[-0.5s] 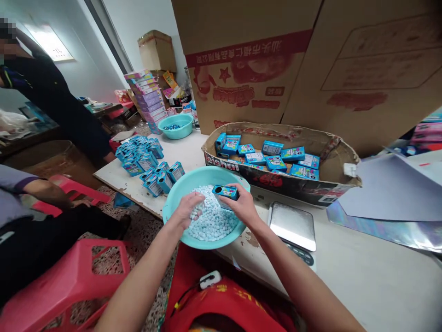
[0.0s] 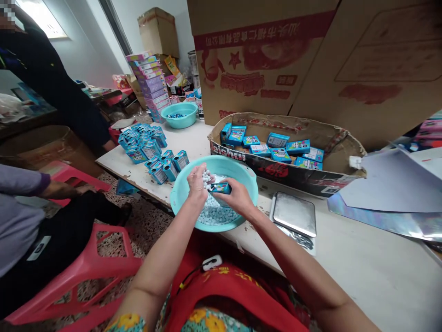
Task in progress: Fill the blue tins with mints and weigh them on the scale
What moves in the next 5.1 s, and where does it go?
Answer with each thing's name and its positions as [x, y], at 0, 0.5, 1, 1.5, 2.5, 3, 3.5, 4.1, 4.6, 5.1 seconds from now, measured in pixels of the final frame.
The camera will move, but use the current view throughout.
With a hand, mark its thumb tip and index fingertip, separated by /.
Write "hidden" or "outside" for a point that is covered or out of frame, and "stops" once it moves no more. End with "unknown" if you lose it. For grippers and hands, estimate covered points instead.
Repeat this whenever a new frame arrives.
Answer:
blue mint tin: [220, 188] [222, 187] [224, 188] [228, 187] [238, 179] [229, 187] [219, 190] [223, 187] [224, 186] [237, 185]
handful of white mints: [207, 179] [212, 180] [217, 181] [222, 183] [212, 192] [208, 196] [210, 180] [215, 181] hidden hidden
left hand: [207, 164]/[204, 171] [213, 160]/[210, 168] [217, 157]/[217, 164] [223, 158]/[223, 164] [238, 216]/[237, 216] [214, 197]/[213, 199] [207, 161]/[204, 169] [213, 157]/[213, 169] [215, 156]/[215, 167] [217, 180]/[213, 183]
right hand: [213, 195]/[217, 187] [216, 192]/[220, 183] [219, 192]/[222, 182] [221, 192]/[225, 182] [234, 179]/[239, 173] [226, 188]/[229, 180] [214, 194]/[218, 185] [216, 194]/[220, 185] [218, 192]/[221, 183] [236, 188]/[238, 177]

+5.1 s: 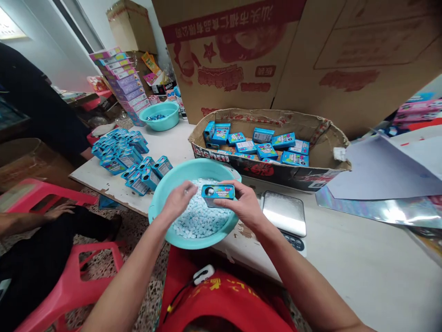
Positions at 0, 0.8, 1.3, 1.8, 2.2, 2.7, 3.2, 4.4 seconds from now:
blue mint tin: [218, 194] [286, 201] stops
blue mint tin: [295, 160] [295, 160] [293, 157] [324, 132] [213, 192] [201, 190] [202, 190] [218, 184]
handful of white mints: hidden [209, 223] [193, 204] [189, 196] [183, 183] [190, 185] hidden hidden
left hand: [197, 191]/[194, 193] [207, 227]/[212, 223] [200, 192]/[199, 194] [189, 185]/[194, 186] [180, 164]/[182, 173] [188, 171]/[187, 176] [201, 197]/[199, 183] [201, 230]/[203, 227]
right hand: [214, 201]/[218, 186] [312, 149]/[317, 143] [287, 144]/[294, 145] [352, 110]/[308, 125] [207, 196]/[212, 185] [195, 194]/[199, 180] [205, 177]/[204, 184] [212, 184]/[218, 176]

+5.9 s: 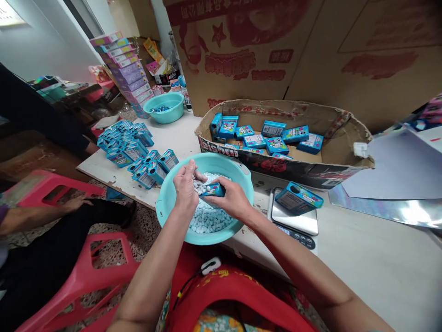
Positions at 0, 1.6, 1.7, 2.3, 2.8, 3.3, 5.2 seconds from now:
blue mint tin: [211, 190] [223, 182] [226, 180] [207, 194] [210, 189] [214, 188] hidden
handful of white mints: [200, 186] hidden [213, 208] [195, 187] [195, 185] [200, 185] hidden
left hand: [195, 161]/[197, 170] [228, 221]/[229, 217] [219, 213]/[219, 211] [191, 166]/[191, 173] [194, 163]/[192, 170] [198, 161]/[197, 170] [226, 229]/[226, 229]
right hand: [205, 198]/[209, 187] [218, 185]/[224, 175] [219, 183]/[224, 174] [204, 200]/[207, 189] [204, 197]/[207, 186] [208, 196]/[210, 185] unknown

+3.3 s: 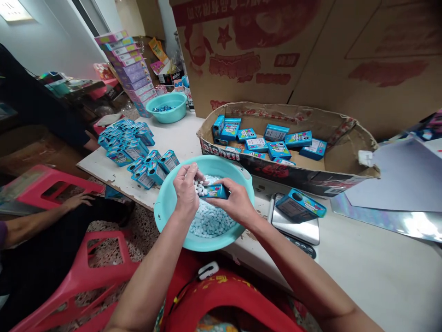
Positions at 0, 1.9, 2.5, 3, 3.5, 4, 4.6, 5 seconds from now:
blue mint tin: [300, 206] [300, 206] [300, 206] [300, 204] [269, 189] [218, 189] [222, 190] [301, 207]
blue mint tin: [214, 192] hidden [401, 264] [411, 266] stops
handful of white mints: [200, 188] hidden [196, 204] [205, 194] [199, 185] [205, 178] hidden hidden
left hand: [198, 164]/[198, 172] [225, 234]/[225, 234] [209, 191]/[204, 191] [206, 180]/[207, 183] [204, 164]/[201, 176] [202, 149]/[199, 165] [194, 150]/[193, 168] [204, 206]/[200, 197]

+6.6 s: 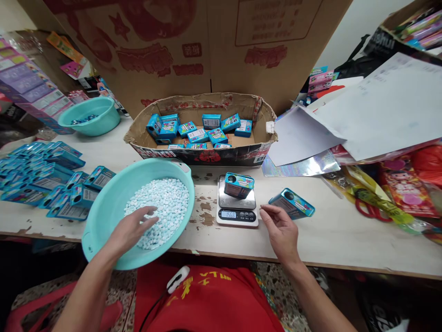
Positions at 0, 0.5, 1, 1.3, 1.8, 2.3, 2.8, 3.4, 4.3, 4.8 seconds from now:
blue mint tin: [239, 185] [239, 185] [239, 185] [239, 185] [239, 185] [239, 185] [239, 185] [238, 184] [154, 191] [104, 172]
handful of white mints: hidden hidden hidden [136, 208] [149, 207] [153, 207] hidden hidden hidden hidden
left hand: [159, 216]/[159, 210] [160, 239]/[167, 237] unknown
right hand: [262, 212]/[263, 207] [251, 201]/[253, 197] [142, 283]/[147, 274] [229, 235]/[227, 235] [256, 193]/[261, 184] [259, 204]/[265, 193] [265, 226]/[269, 217] [238, 187]/[247, 174] [147, 198]/[146, 183] [284, 196]/[327, 182]

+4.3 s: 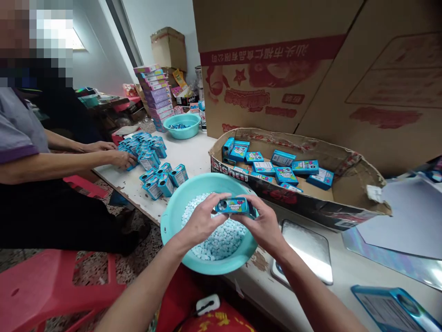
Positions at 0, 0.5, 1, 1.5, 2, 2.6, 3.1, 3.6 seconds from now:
blue mint tin: [233, 206] [186, 169] [182, 172] stops
blue mint tin: [394, 310] [394, 310] [361, 256] [325, 238] [325, 238] [313, 233] [238, 217] [275, 224]
handful of white mints: hidden hidden hidden hidden [210, 218] [215, 209] [228, 201] hidden
left hand: [227, 216]/[230, 196] [198, 160]/[190, 157] [230, 191]/[227, 188] [233, 248]/[228, 247] [218, 207]/[219, 212] [220, 197]/[219, 203] [231, 175]/[224, 189] [236, 193]/[228, 199]
right hand: [234, 211]/[236, 198] [412, 300]/outside [359, 258]/[372, 257] [391, 281]/[404, 276] [371, 259]/[368, 251] [311, 235]/[318, 225] [234, 222]/[242, 210] [278, 234]/[285, 220]

